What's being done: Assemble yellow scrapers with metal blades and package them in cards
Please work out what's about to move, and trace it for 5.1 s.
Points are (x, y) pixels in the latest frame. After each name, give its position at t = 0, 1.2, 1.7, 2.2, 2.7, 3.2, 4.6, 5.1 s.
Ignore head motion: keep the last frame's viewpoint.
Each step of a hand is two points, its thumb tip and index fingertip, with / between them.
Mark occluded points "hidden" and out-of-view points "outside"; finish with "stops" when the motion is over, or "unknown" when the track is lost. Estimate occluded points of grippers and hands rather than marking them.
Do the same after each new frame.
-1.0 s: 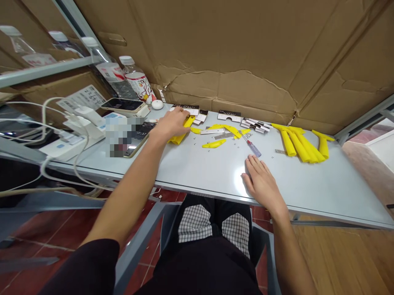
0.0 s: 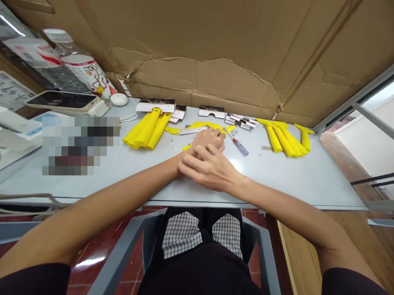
yellow T-shaped scraper handle: (273, 137) (269, 131) (226, 141) (221, 150) (222, 151) (221, 149) (217, 146) (222, 154)
small red and clear screwdriver: (239, 146) (239, 146) (239, 145) (239, 145) (248, 137) hidden hidden (253, 140)
long metal scraper blade: hidden hidden hidden hidden hidden hidden (226, 129) (238, 135)
right hand: (191, 168)/(182, 168) (266, 132)/(268, 128) (226, 158)/(227, 139) (235, 137)/(236, 138) (251, 141)/(247, 138) (250, 139)/(249, 137) (237, 128)/(234, 131) (250, 131)/(253, 136)

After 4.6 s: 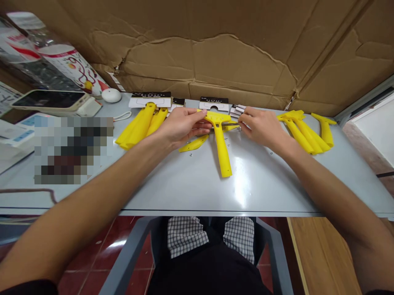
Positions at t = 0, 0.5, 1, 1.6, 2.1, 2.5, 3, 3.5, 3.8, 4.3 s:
yellow T-shaped scraper handle: (222, 144) (227, 154) (230, 156) (238, 162) (240, 169) (236, 171) stops
long metal scraper blade: (231, 124) (246, 130) (244, 123) (239, 126) (236, 130) (233, 131) stops
left hand: (208, 111)/(211, 118) (215, 119)/(218, 125) (219, 121)/(223, 128) (224, 129)/(228, 134) (228, 133)/(230, 138) (226, 134)/(230, 138) (227, 132)/(231, 138) (225, 132)/(228, 139) (225, 132)/(229, 138) (224, 133)/(223, 125)
right hand: (244, 122)/(240, 126) (261, 125)/(264, 130) (261, 126)/(265, 127) (256, 129)/(260, 130) (251, 131)/(254, 134) (244, 131)/(248, 135) (243, 140)/(245, 133) (241, 136)/(245, 133) stops

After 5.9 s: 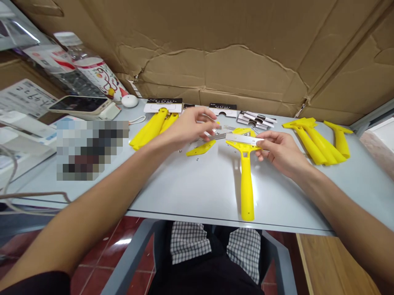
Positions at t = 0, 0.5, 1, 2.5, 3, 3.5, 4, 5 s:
yellow plastic clamp plate: hidden (208, 126) (208, 117) (237, 136) (241, 135) (242, 142) stops
left hand: (218, 127)/(214, 122) (197, 129)/(199, 127) (201, 124)/(204, 121) (227, 137)/(226, 131) (229, 135)/(225, 132) (233, 139)/(221, 134) (234, 141)/(217, 139) (236, 140)/(228, 136)
right hand: (252, 144)/(255, 139) (252, 144)/(255, 138) (252, 144)/(255, 139) (251, 144)/(254, 138) (251, 144)/(254, 138) (252, 142)/(253, 137) (253, 136)/(251, 139) (251, 139)/(254, 140)

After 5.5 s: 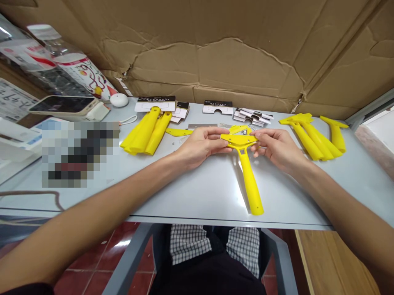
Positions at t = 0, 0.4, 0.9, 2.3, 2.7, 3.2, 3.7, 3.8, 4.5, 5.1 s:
yellow T-shaped scraper handle: (249, 175) (248, 176) (248, 177) (248, 176) (250, 174) (249, 177) (242, 168) (241, 167) (246, 178) (252, 192)
long metal scraper blade: hidden hidden hidden (243, 135) (243, 134) (243, 135) (236, 127) (235, 127) (240, 136) (238, 146)
yellow plastic clamp plate: (239, 140) (238, 140) (238, 142) (240, 142) (242, 140) (241, 142) (236, 135) (236, 134) (242, 143) (243, 154)
left hand: (231, 143)/(232, 133) (229, 138)/(232, 133) (229, 135)/(231, 133) (230, 135)/(232, 131) (230, 136)/(231, 141) (231, 140)/(229, 146) (223, 134)/(224, 139) (222, 133)/(223, 138) (229, 139)/(229, 145) (236, 148)/(236, 157)
right hand: (249, 133)/(250, 137) (246, 141)/(250, 137) (245, 144)/(250, 134) (248, 142)/(252, 132) (249, 141)/(253, 131) (248, 140)/(252, 133) (264, 130)/(263, 131) (269, 134)/(266, 135) (275, 153)/(273, 157) (242, 150)/(237, 158)

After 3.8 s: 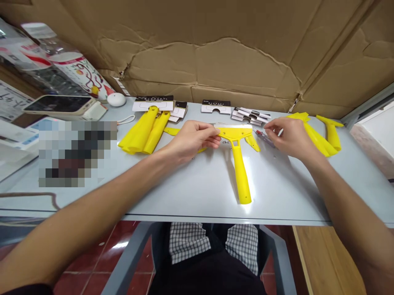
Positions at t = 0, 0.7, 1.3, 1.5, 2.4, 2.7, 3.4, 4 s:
yellow T-shaped scraper handle: (239, 166) (244, 176) (250, 190) (249, 190) (249, 188) (249, 188) (245, 171) (235, 173)
long metal scraper blade: (233, 126) (238, 135) (236, 144) (235, 144) (235, 142) (235, 143) (239, 131) (238, 131)
yellow plastic clamp plate: (234, 133) (240, 142) (241, 152) (241, 152) (241, 151) (241, 152) (240, 139) (237, 139)
tiny silver screw: hidden hidden (235, 150) (234, 149) (236, 149) (236, 149) (231, 138) (228, 137)
left hand: (221, 132)/(221, 137) (227, 138)/(227, 144) (234, 147)/(234, 156) (234, 147)/(234, 156) (234, 146)/(234, 154) (234, 146)/(234, 154) (228, 136)/(228, 144) (226, 133)/(225, 140)
right hand: (267, 133)/(263, 134) (273, 152)/(271, 156) (240, 149)/(235, 156) (242, 148)/(235, 154) (252, 148)/(238, 151) (250, 148)/(237, 152) (253, 131)/(251, 133) (245, 142)/(248, 143)

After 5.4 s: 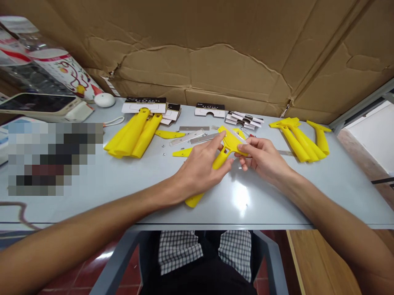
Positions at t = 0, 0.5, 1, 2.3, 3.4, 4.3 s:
yellow T-shaped scraper handle: (213, 168) (209, 162) (198, 160) (199, 161) (199, 158) (208, 150)
small red and clear screwdriver: hidden hidden (255, 140) (255, 140) hidden (242, 131)
long metal scraper blade: (235, 135) (233, 137) (224, 121) (225, 124) (222, 120) (225, 114)
yellow plastic clamp plate: (232, 143) (231, 143) (222, 129) (222, 132) (219, 128) (225, 123)
left hand: (230, 160)/(231, 136) (220, 159)/(228, 144) (223, 147)/(212, 150) (221, 155)/(211, 156) (220, 149)/(209, 151) (225, 139)/(219, 139)
right hand: (233, 148)/(241, 151) (238, 137)/(235, 149) (258, 134)/(256, 139) unknown

